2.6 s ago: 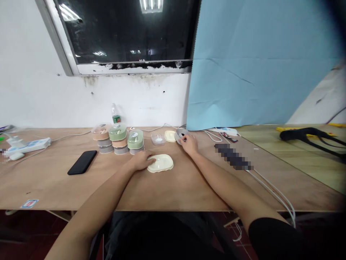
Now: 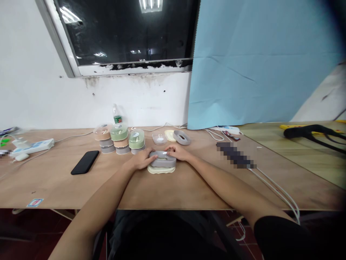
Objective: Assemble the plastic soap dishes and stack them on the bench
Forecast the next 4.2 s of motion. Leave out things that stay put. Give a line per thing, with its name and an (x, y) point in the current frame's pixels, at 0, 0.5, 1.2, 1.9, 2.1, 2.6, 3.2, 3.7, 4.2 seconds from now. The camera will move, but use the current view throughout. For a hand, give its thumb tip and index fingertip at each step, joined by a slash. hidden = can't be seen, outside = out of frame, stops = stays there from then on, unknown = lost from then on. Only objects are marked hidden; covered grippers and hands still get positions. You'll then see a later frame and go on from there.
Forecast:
cream soap dish base: (162, 169) (163, 168) (162, 165) (162, 165) (162, 165) (162, 165) (163, 163) (161, 156) (161, 153)
gray slotted soap dish insert: (162, 160) (162, 163) (162, 160) (162, 161) (162, 161) (162, 161) (162, 159) (161, 151) (161, 148)
clear soap dish lid: (159, 138) (159, 138) (162, 139) (160, 149) (160, 150) (162, 156) (162, 155) (160, 149) (160, 146)
left hand: (157, 156)/(156, 152) (159, 165)/(159, 154) (156, 153)/(156, 149) (154, 147)/(152, 141) (153, 146)/(154, 147) (155, 149)/(156, 152) (159, 163)/(158, 148) (160, 164)/(156, 142) (160, 160)/(154, 140)
right hand: (167, 154)/(165, 152) (165, 152)/(163, 149) (170, 145)/(170, 143) (173, 149)/(174, 151) (171, 154)/(175, 154) (166, 149)/(171, 152) (167, 146)/(168, 150) (169, 141)/(171, 147) (170, 141)/(169, 146)

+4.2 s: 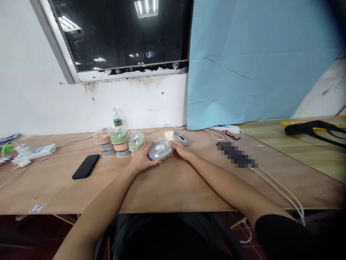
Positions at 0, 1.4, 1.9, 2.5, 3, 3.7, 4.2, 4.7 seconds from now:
cream soap dish base: (161, 155) (136, 141) hidden hidden hidden hidden hidden hidden
gray slotted soap dish insert: (160, 150) (136, 137) stops
clear soap dish lid: (159, 148) (135, 134) stops
cream soap dish base: (169, 135) (169, 135) (169, 135) (169, 135) (170, 137) (170, 140) (176, 144) (167, 155)
left hand: (159, 162)/(154, 142) (140, 142)/(129, 132) (148, 148)/(146, 142) (158, 164)/(157, 157) (158, 166)/(158, 157) (159, 166)/(158, 158) (159, 165)/(159, 154) (162, 168)/(161, 160)
right hand: (169, 143)/(168, 148) (170, 141)/(164, 145) (176, 137)/(176, 140) (174, 142)/(175, 137) (172, 145)/(173, 140) (172, 143)/(174, 145) (185, 136)/(183, 141) (186, 137)/(186, 138)

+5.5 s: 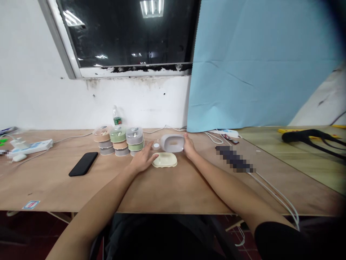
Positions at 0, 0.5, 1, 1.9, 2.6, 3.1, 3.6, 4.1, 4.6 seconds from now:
cream soap dish base: (164, 160) (162, 164) (162, 164) (162, 164) (162, 164) (162, 164) (162, 163) (160, 156) (154, 155)
gray slotted soap dish insert: (173, 143) (164, 152) (163, 159) (161, 159) (162, 159) (162, 158) (161, 157) (159, 152) (154, 150)
clear soap dish lid: (156, 144) (156, 144) (156, 144) (168, 142) (160, 149) (161, 155) (161, 154) (159, 148) (154, 148)
left hand: (157, 155)/(154, 142) (154, 152)/(152, 146) (153, 155)/(153, 155) (152, 153)/(150, 152) (157, 158)/(151, 143) (158, 164)/(153, 149) (156, 163)/(154, 150) (153, 157)/(152, 148) (154, 157)/(153, 146)
right hand: (185, 133)/(179, 141) (169, 142)/(169, 151) unknown

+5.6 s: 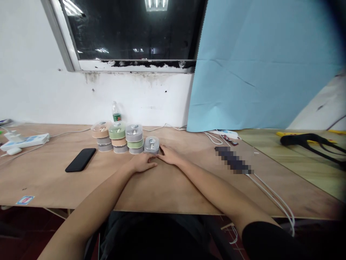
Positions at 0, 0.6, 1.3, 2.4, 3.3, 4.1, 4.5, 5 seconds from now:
clear soap dish lid: (152, 142) (152, 142) (151, 143) (174, 136) (177, 136) (169, 135) (165, 137) (163, 136)
right hand: (156, 155)/(157, 145) (156, 156)/(157, 146) (153, 153)/(157, 138) (181, 133)/(177, 137) (174, 139)/(180, 136) (174, 137)/(176, 135) (162, 144)/(162, 139) (157, 147)/(157, 147)

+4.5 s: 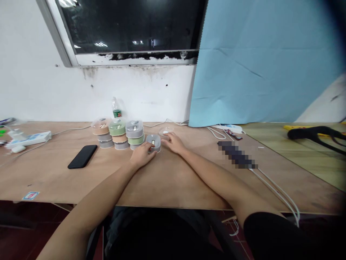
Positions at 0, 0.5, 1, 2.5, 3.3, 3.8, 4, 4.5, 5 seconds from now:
cream soap dish base: (154, 148) (154, 148) (155, 151) (159, 147) (158, 148) (158, 148) (158, 148) (158, 149) (167, 146)
gray slotted soap dish insert: (154, 142) (154, 142) (179, 127) (184, 133) (178, 132) (171, 130) (170, 130) (163, 131) (166, 132)
clear soap dish lid: (165, 132) (151, 132) stops
left hand: (156, 151)/(154, 147) (154, 150)/(149, 137) (156, 154)/(154, 148) (158, 159)/(158, 150) (158, 160)/(157, 151) (158, 159)/(157, 150) (158, 160)/(157, 151) (157, 160)/(157, 151) (160, 157)/(160, 147)
right hand: (163, 140)/(162, 135) (158, 143)/(157, 142) (196, 124)/(190, 125) (172, 136)/(171, 129) (163, 137)/(164, 136) (164, 136)/(160, 130) (168, 136)/(163, 129) (166, 136)/(163, 130) (168, 155)/(164, 150)

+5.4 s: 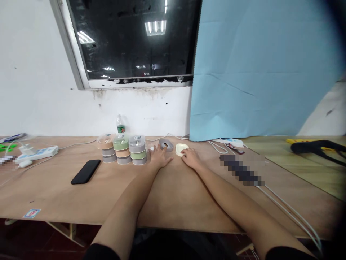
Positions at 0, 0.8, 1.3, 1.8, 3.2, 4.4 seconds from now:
gray slotted soap dish insert: (138, 144) (138, 144) (138, 144) (139, 144) (166, 164) (162, 168)
clear soap dish lid: (138, 141) (138, 141) (138, 141) (139, 141) (166, 161) (159, 142)
left hand: (173, 158)/(165, 148) (169, 159)/(163, 150) (169, 160)/(167, 152) (143, 148)/(137, 139) (167, 171)/(165, 156) (165, 162)/(160, 151)
right hand: (184, 156)/(181, 154) (182, 156)/(180, 152) (179, 157)/(181, 152) (178, 157)/(180, 151) (176, 163)/(168, 151) (168, 145)/(166, 148)

